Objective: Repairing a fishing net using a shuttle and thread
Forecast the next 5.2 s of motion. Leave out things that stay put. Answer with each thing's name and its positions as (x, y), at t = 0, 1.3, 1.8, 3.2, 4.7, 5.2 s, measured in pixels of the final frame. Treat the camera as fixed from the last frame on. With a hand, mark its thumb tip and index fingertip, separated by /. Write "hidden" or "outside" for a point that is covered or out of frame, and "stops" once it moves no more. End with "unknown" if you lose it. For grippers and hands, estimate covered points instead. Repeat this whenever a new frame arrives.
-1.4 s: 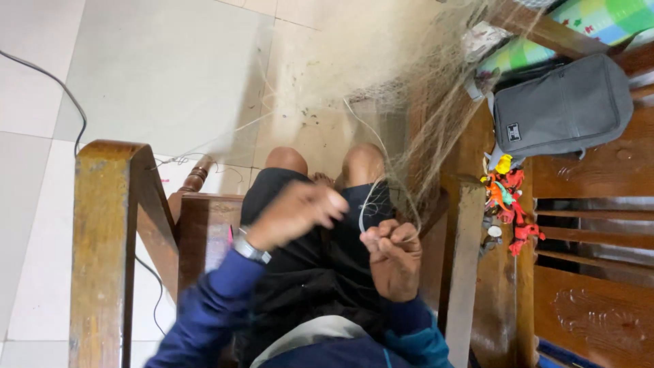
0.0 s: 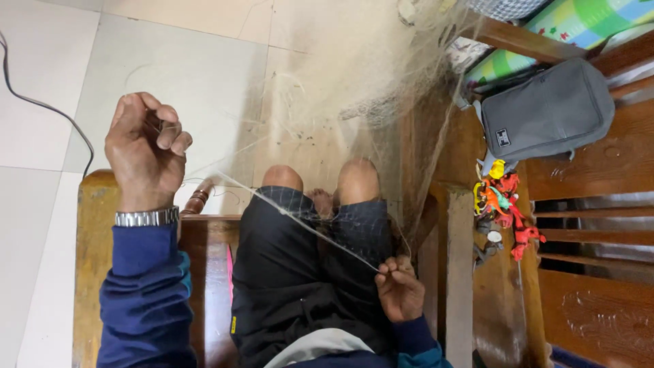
translucent fishing net with edge cord: (368, 102) (365, 117) (357, 113) (345, 151) (331, 140) (343, 131)
left hand: (133, 94)/(152, 107) (192, 82)/(182, 71) (285, 244)/(317, 241) (183, 249)/(203, 252) (243, 255)/(243, 258) (161, 199)/(158, 204)
right hand: (393, 273)/(402, 270) (390, 259)/(385, 264) (336, 243)/(326, 254) (422, 264)/(416, 272) (412, 253)/(407, 243) (410, 255)/(407, 250)

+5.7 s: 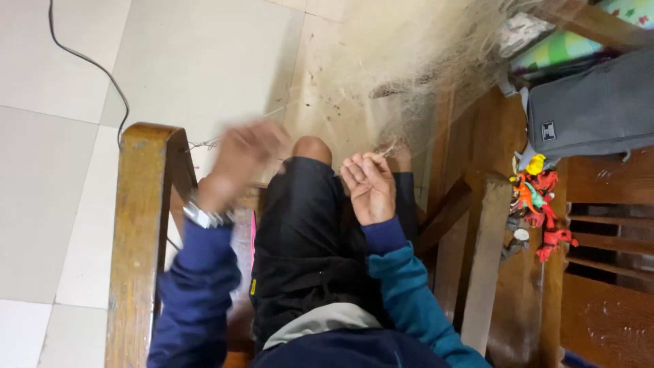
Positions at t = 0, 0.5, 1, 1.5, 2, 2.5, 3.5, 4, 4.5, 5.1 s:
translucent fishing net with edge cord: (409, 72) (408, 84) (385, 91) (383, 104) (386, 107) (377, 107) (393, 73) (405, 78) (404, 108) (407, 111)
left hand: (279, 143)/(286, 135) (323, 197)/(338, 190) (88, 178)/(109, 178) (112, 153)/(120, 159) (105, 146)/(113, 151) (81, 126)/(92, 133) outside (337, 211)/(361, 212) (256, 236)/(280, 222) (230, 227)/(252, 227)
right hand: (365, 161)/(368, 158) (366, 193)/(370, 187) (434, 194)/(435, 192) (430, 251)/(436, 240) (437, 252)/(442, 258) (442, 246)/(436, 244) (398, 214)/(391, 212) (353, 245)/(348, 240) (435, 228)/(442, 227) (449, 232)/(448, 233)

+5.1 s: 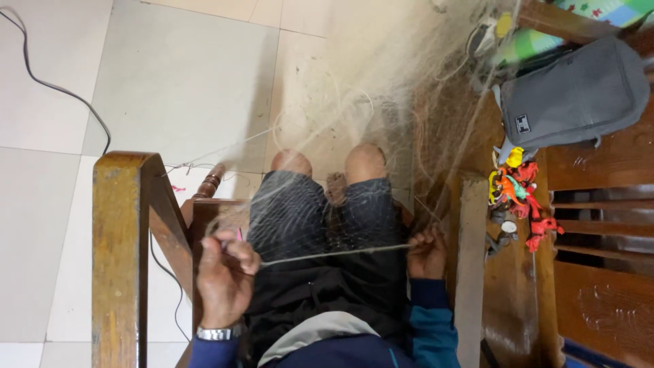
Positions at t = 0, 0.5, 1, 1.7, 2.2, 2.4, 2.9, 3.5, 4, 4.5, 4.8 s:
translucent fishing net with edge cord: (378, 112) (378, 100) (364, 85) (372, 79) (374, 75) (378, 78) (364, 83) (360, 85) (379, 96) (364, 94) (356, 82)
left hand: (209, 241)/(231, 239) (3, 191)/(46, 183) unknown
right hand: (434, 227)/(434, 229) (411, 206)/(414, 209) (393, 217)/(396, 214) (371, 253)/(375, 248) (316, 232)/(313, 228) (330, 232)/(328, 229) (360, 198)/(357, 192) (417, 192)/(410, 190) (438, 227)/(433, 227) (433, 230)/(425, 235) (423, 246)/(416, 241)

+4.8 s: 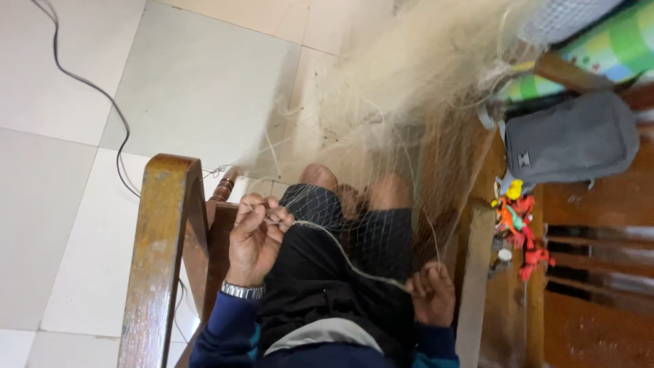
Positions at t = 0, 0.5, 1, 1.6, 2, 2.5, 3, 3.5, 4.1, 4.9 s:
translucent fishing net with edge cord: (393, 118) (403, 108) (395, 131) (391, 129) (405, 131) (400, 138) (396, 136) (393, 132) (400, 133) (402, 135)
left hand: (264, 209)/(262, 205) (277, 236)/(272, 235) (267, 225)/(274, 224) (269, 252)/(271, 246) (307, 256)/(307, 255) (312, 256)/(310, 258) (337, 274)/(332, 265) (348, 265)/(337, 264) (297, 241)/(287, 246) (118, 250)/(78, 271)
right hand: (435, 269)/(429, 264) (507, 254)/(502, 245) (517, 281)/(509, 274) (485, 268)/(478, 255) (387, 291)/(396, 264) (367, 288)/(362, 281) (364, 295)/(381, 309) (362, 287)/(362, 289) (494, 287)/(508, 274) (438, 216)/(445, 207)

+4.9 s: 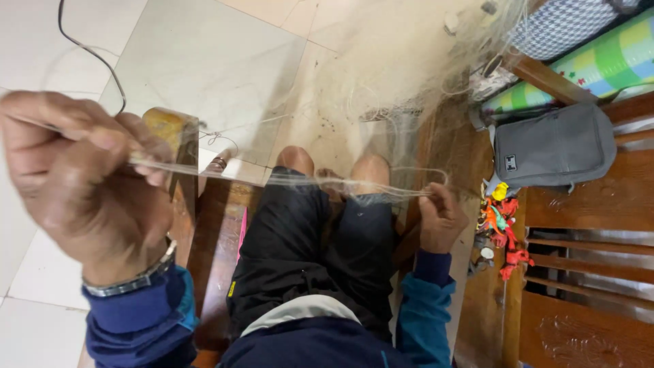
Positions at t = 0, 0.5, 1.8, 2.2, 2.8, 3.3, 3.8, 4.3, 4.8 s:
translucent fishing net with edge cord: (399, 92) (397, 88) (393, 101) (396, 102) (394, 111) (402, 103) (398, 103) (396, 102) (398, 93)
left hand: (125, 128)/(87, 134) outside/(29, 24) (310, 209)/(330, 209) (312, 225)/(330, 216) (289, 224)/(296, 215) (280, 224)/(284, 224) (255, 205)/(259, 200) (262, 204)/(267, 205) (289, 223)/(292, 228)
right hand: (425, 196)/(433, 187) (421, 217)/(432, 208) (343, 253)/(338, 256) (414, 226)/(414, 221) (406, 263)/(412, 257) (415, 267)/(419, 263) (417, 267)/(422, 263) (413, 263)/(416, 257) (387, 211)/(385, 176)

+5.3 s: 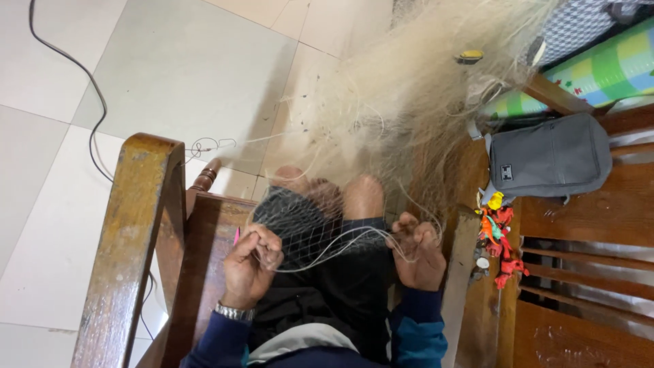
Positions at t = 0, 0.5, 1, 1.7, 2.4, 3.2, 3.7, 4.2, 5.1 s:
translucent fishing net with edge cord: (393, 118) (397, 123) (393, 123) (392, 110) (392, 110) (391, 121) (380, 126) (380, 135) (404, 107)
left hand: (258, 237)/(266, 244) (249, 223)/(257, 224) (247, 213)/(255, 214) (159, 142)/(178, 153) (249, 94)/(230, 73) (245, 231)/(267, 222) (217, 203)/(237, 202) (195, 201)/(207, 204) (259, 141)/(275, 143)
right hand: (427, 235)/(418, 241) (423, 238)/(414, 238) (417, 244)/(408, 250) (412, 262)/(420, 260) (380, 261)/(391, 260) (421, 251)/(432, 249) (405, 283)/(414, 284) (406, 280)/(414, 278) (345, 209)/(352, 207)

